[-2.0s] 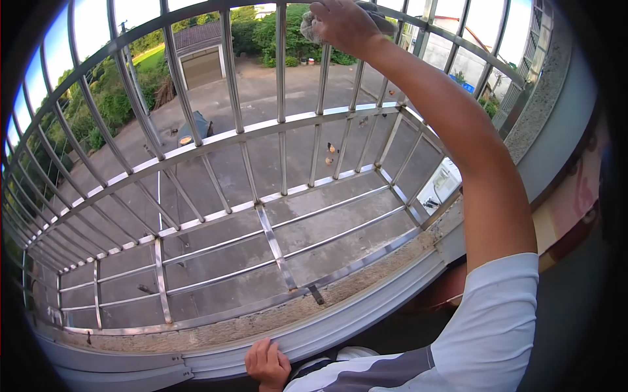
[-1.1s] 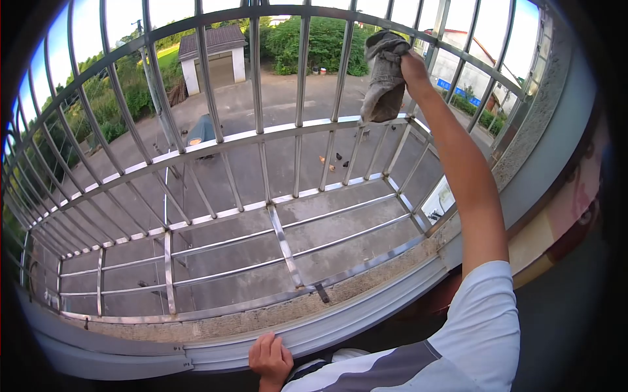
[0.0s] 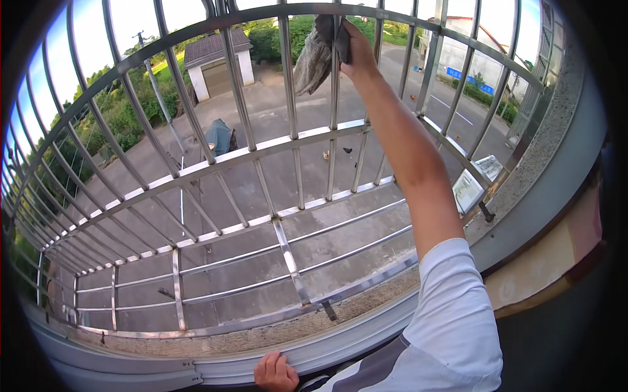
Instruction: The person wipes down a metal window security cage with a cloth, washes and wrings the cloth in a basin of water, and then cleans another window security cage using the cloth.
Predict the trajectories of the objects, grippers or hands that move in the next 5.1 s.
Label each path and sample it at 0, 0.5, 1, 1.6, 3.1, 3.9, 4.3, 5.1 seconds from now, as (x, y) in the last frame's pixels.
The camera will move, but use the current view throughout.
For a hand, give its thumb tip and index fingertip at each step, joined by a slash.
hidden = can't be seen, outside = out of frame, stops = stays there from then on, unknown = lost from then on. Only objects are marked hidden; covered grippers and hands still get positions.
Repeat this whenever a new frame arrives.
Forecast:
gray cleaning cloth: (320, 51) (332, 40) (326, 61) (303, 94) (307, 96) (197, 87) (291, 84) (235, 100)
right hand: (345, 19)/(331, 17) (342, 30)/(346, 26) (324, 53)/(323, 52) (314, 51)/(304, 57) (306, 52)/(310, 37) (204, 92)/(205, 85) (225, 51)/(228, 42) (252, 50)/(237, 64)

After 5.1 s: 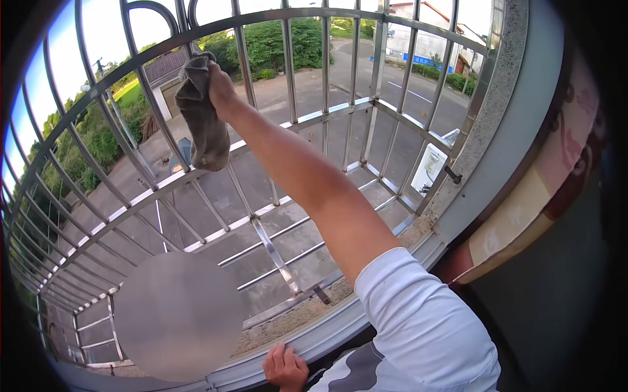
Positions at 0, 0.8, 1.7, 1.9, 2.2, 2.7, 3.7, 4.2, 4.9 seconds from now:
gray cleaning cloth: (201, 110) (323, 54) (343, 73) (354, 69) (356, 92) (378, 73) (416, 52) (402, 58) (404, 61)
right hand: (212, 61)/(199, 76) (346, 25)/(341, 20) (353, 22)/(354, 20) (343, 77)/(356, 69) (360, 83)/(364, 71) (368, 81)/(371, 82) (399, 44)/(405, 43) (398, 27)/(401, 28) (415, 39)/(410, 38)

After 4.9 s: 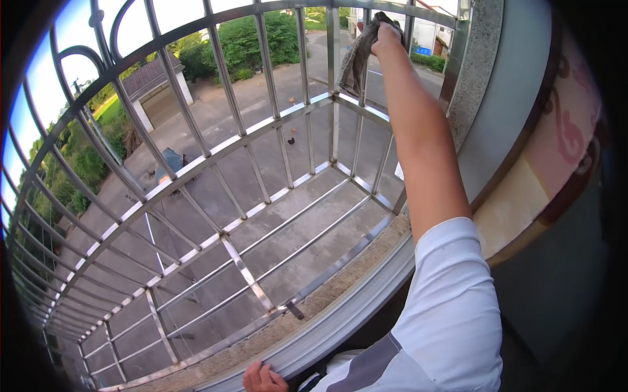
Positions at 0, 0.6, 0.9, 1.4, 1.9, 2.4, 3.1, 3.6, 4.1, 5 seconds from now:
gray cleaning cloth: (364, 47) (365, 90) (372, 99) (350, 49) (348, 56) (365, 97) (350, 122) (330, 130) (388, 115) (386, 101)
right hand: (375, 20)/(369, 20) (366, 54)/(365, 59) (363, 90)/(364, 87) (349, 22)/(348, 22) (347, 30)/(349, 30) (347, 110)/(352, 107) (367, 106)/(367, 99) (331, 127)/(329, 122) (402, 101)/(395, 89) (385, 96)/(391, 91)

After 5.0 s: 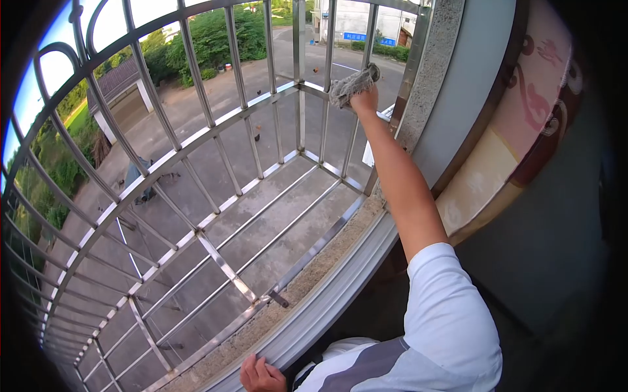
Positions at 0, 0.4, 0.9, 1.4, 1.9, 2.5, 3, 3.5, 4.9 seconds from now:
gray cleaning cloth: (351, 86) (362, 24) (346, 107) (341, 107) (324, 146) (316, 98) (288, 100) (284, 109) (289, 147)
right hand: (350, 81)/(355, 77) (366, 9)/(366, 3) (353, 80)/(357, 74) (362, 114)/(362, 111) (327, 151)/(321, 133) (331, 90)/(336, 85) (301, 92)/(302, 74) (289, 101)/(288, 92) (299, 145)/(299, 133)

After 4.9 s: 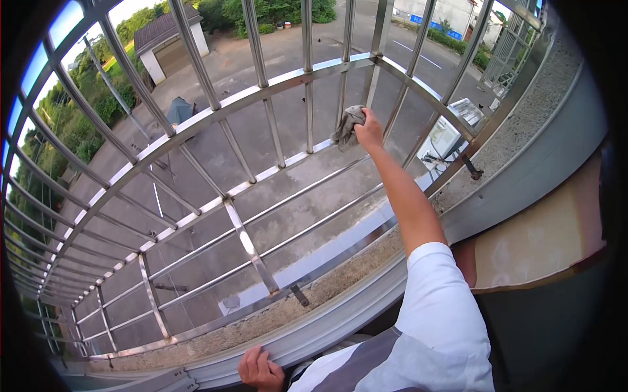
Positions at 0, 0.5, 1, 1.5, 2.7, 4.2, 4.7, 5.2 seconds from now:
gray cleaning cloth: (348, 125) (334, 152) (360, 125) (340, 171) (239, 234) (392, 219) (260, 331) (239, 309)
left hand: (267, 360)/(266, 352) (267, 359)/(266, 351) (266, 360)/(265, 351) (267, 360)/(266, 351) (267, 361)/(265, 356) (270, 363)/(266, 357) (264, 357)/(236, 331) (244, 311)/(225, 299)
right hand: (360, 126)/(363, 112) (342, 149)/(343, 144) (364, 126)/(370, 120) (347, 155)/(347, 151) (248, 244)/(243, 239) (398, 220)/(397, 216) (274, 349)/(257, 335) (329, 318)/(327, 308)

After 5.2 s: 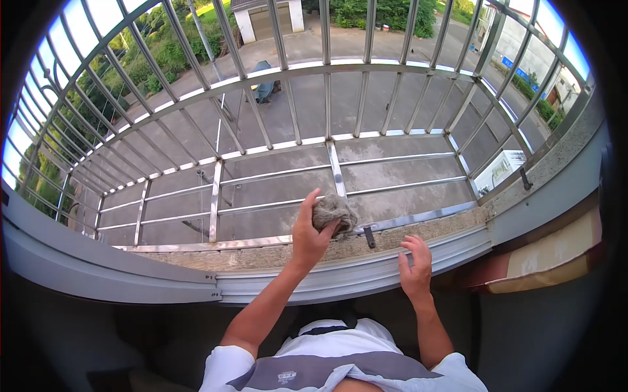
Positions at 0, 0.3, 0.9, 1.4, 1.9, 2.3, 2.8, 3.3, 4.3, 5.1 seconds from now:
gray cleaning cloth: (334, 216) (326, 191) (324, 158) (317, 134) (318, 165) (317, 149) (336, 182) (357, 203) (341, 133) (343, 147)
left hand: (336, 221)/(327, 201) (319, 200)/(325, 186) (320, 145)/(319, 146) (302, 124)/(305, 120) (314, 151)/(311, 153) (317, 141)/(308, 139) (328, 174)/(322, 162) (331, 260)/(331, 228) (296, 280)/(299, 271) (299, 281)/(299, 272)
right hand: (397, 257)/(400, 246) (399, 256)/(398, 251) (402, 256)/(400, 251) (401, 257)/(399, 252) (402, 257)/(401, 252) (402, 258)/(400, 254) (400, 255)/(398, 250) (369, 179)/(360, 179) (347, 119)/(343, 119) (343, 145)/(339, 147)

